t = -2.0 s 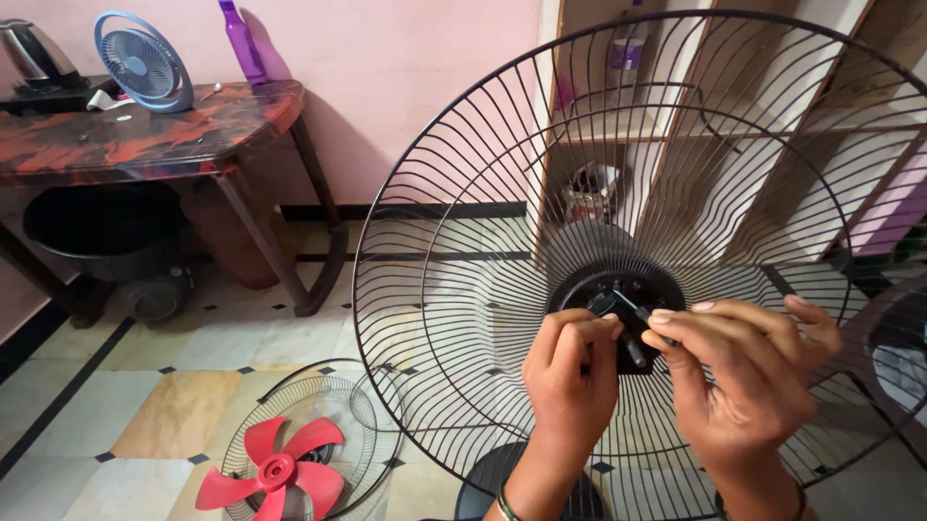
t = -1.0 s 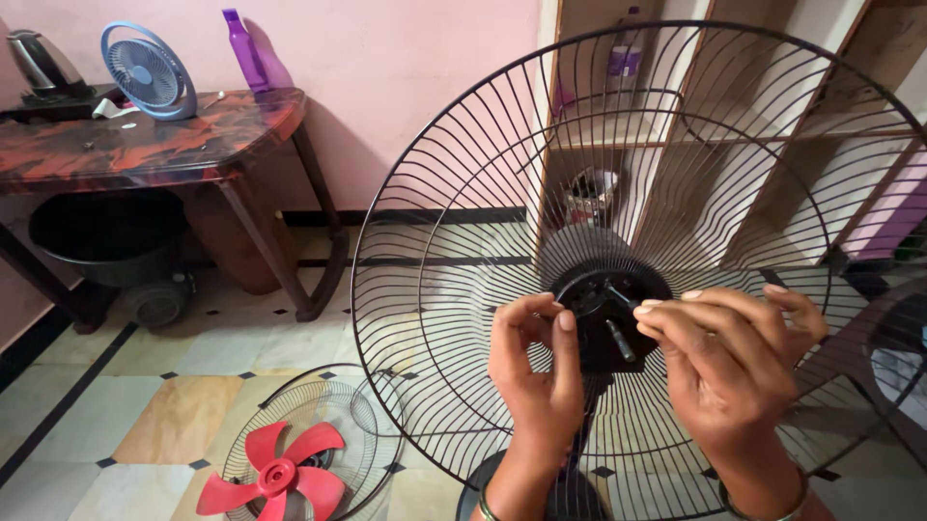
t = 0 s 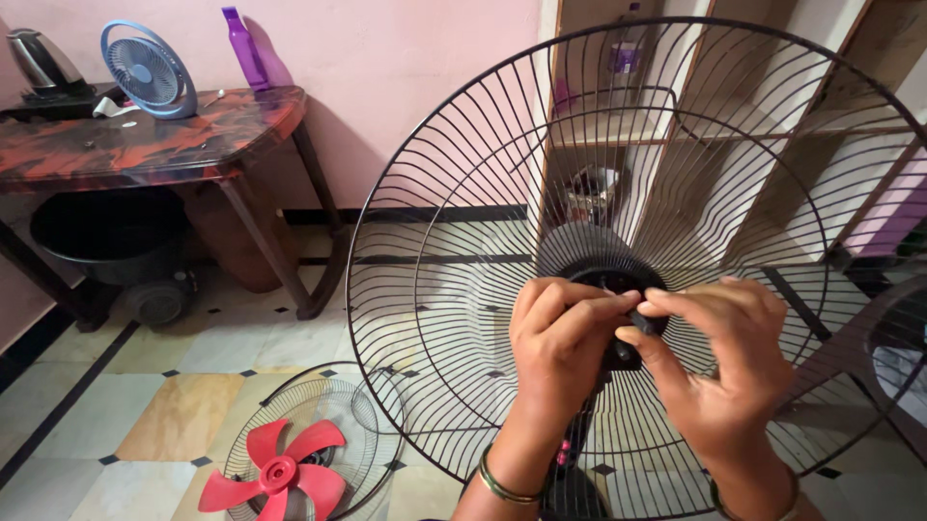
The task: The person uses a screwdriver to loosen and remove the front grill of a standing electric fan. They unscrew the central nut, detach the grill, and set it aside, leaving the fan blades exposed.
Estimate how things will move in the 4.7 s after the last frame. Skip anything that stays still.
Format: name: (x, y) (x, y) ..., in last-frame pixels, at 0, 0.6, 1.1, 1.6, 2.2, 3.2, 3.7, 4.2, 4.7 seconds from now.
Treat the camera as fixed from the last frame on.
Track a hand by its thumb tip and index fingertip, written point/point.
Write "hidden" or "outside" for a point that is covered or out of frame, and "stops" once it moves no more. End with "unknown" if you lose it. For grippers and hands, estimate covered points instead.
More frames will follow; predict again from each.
small black screwdriver: (637, 316) (621, 307) (620, 294) (614, 286) (618, 269) (612, 273) stops
left hand: (625, 316)/(626, 294) (562, 303)/(578, 275) (626, 304)/(625, 283) (610, 290)/(605, 275) (616, 279)/(605, 272) (616, 285)/(607, 260) (617, 286)/(603, 267) (615, 286)/(613, 263) (618, 289)/(611, 263)
right hand: (620, 330)/(649, 303) (631, 326)/(645, 312) (642, 307)/(634, 288) (611, 308)/(641, 288) (617, 277)/(644, 263) (617, 283)/(625, 268) (610, 289)/(629, 263) (618, 286)/(614, 267) (616, 284)/(621, 269)

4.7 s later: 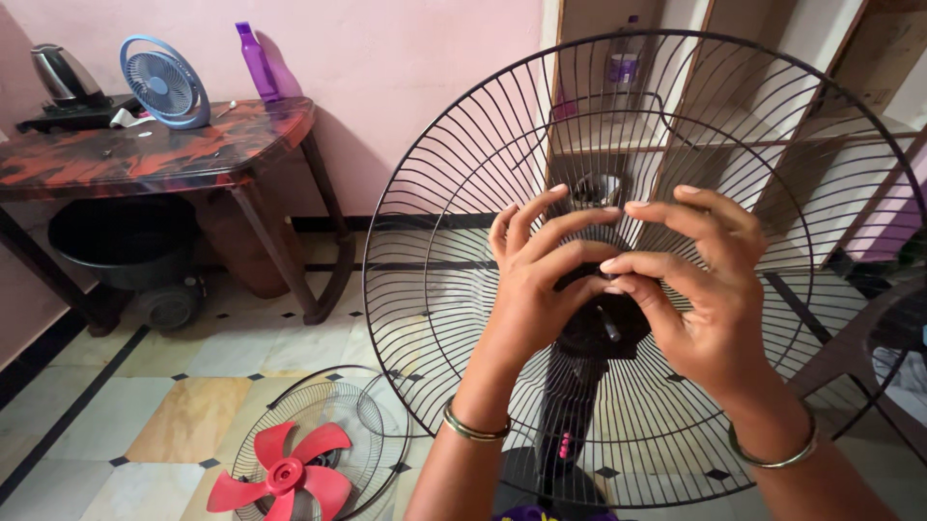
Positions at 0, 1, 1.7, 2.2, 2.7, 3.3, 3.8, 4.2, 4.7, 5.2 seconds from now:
small black screwdriver: (610, 272) (614, 272) (614, 273) (632, 277) (645, 295) (629, 308) (655, 298) (661, 354) (662, 383) (669, 337)
black pedestal fan head with wire grill: (601, 281) (601, 281) (601, 281) (601, 281) (602, 291) (600, 302) (600, 301) (612, 331) (612, 346) (602, 305)
left hand: (616, 286)/(610, 260) (609, 279)/(622, 257) (614, 287)/(607, 260) (605, 277)/(617, 260) (602, 333)/(594, 321) (609, 359)/(609, 331) (608, 356)/(608, 330) (621, 381)/(626, 372) (630, 396)/(630, 386) (611, 342)/(605, 330)
right hand: (614, 280)/(618, 266) (615, 283)/(618, 268) (612, 281)/(618, 263) (633, 281)/(637, 268) (663, 304)/(678, 292) (655, 317)/(657, 310) (673, 307)/(686, 291) (686, 362)/(705, 353) (684, 395)/(707, 390) (687, 347)/(714, 338)

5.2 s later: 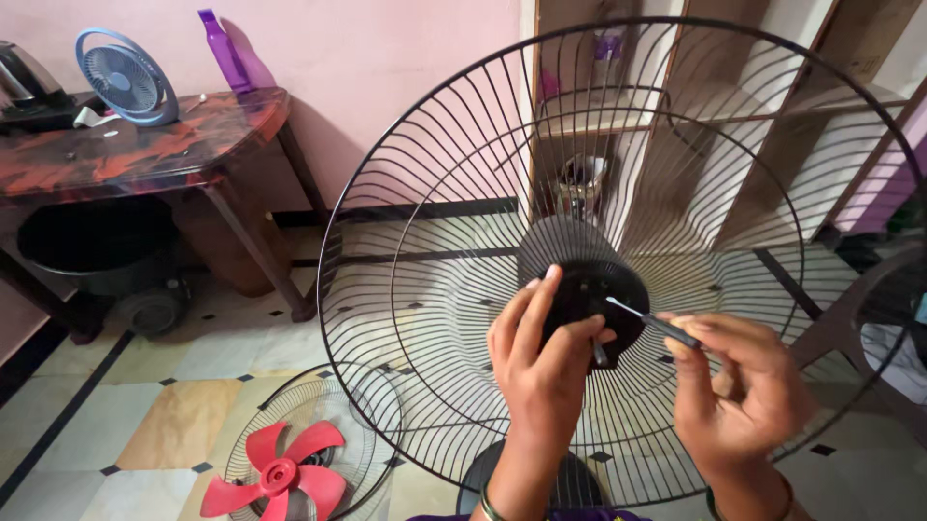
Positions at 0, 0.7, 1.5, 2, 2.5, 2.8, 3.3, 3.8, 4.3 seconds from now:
small black screwdriver: (658, 323) (627, 310) (613, 318) (608, 306) (603, 306) (601, 308) (597, 304) (601, 316) (602, 308)
left hand: (599, 329)/(592, 317) (590, 331)/(595, 318) (601, 321)/(610, 286) (600, 303)/(611, 279) (603, 317)/(610, 290) (594, 324)/(575, 299) (601, 322)/(601, 309) (602, 321)/(584, 331) (596, 317)/(590, 314)
right hand: (677, 333)/(704, 323) (639, 317)/(665, 310) (616, 315)/(632, 313) (604, 323)/(630, 297) (592, 337)/(627, 330) (594, 346)/(610, 339) (601, 343)/(594, 339) (586, 353)/(623, 335) (600, 345)/(610, 341)

